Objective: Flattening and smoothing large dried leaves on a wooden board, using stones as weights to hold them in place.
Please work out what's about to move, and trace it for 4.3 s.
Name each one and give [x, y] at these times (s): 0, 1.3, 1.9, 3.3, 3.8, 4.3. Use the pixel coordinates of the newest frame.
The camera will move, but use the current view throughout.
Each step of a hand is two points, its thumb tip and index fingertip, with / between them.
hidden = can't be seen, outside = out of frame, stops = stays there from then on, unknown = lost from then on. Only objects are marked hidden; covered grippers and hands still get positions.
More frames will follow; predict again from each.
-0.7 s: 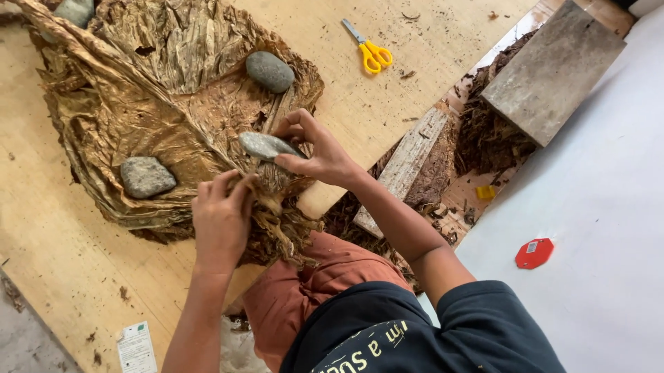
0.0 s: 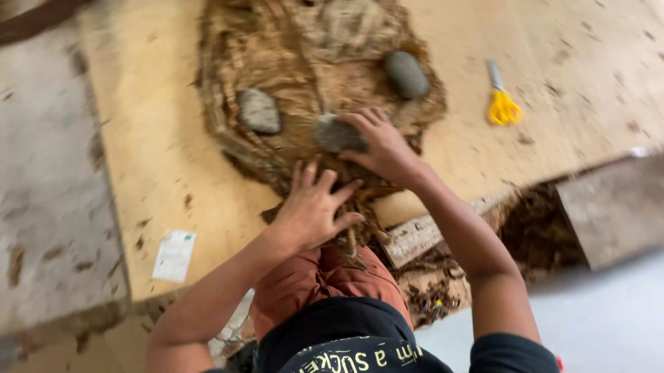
speckled light gray flat stone: [339, 134] [330, 112] stops
large dried brown leaf: [301, 78] [295, 67] [295, 58] [290, 41] stops
left hand: [363, 220]/[358, 184] outside outside unknown
right hand: [340, 159]/[338, 119] outside outside outside unknown

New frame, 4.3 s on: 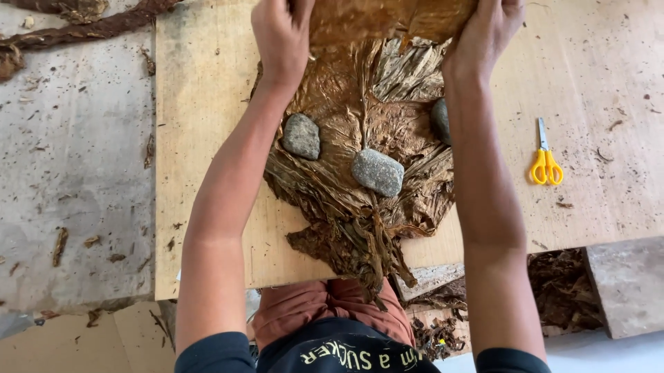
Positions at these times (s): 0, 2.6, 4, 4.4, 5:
large dried brown leaf: [351, 88] [388, 71] [373, 74] [365, 86] [363, 104]
right hand: outside [496, 26]/[488, 43] [433, 13]/[441, 7] [404, 8]/[407, 8] [393, 32]/[402, 5]

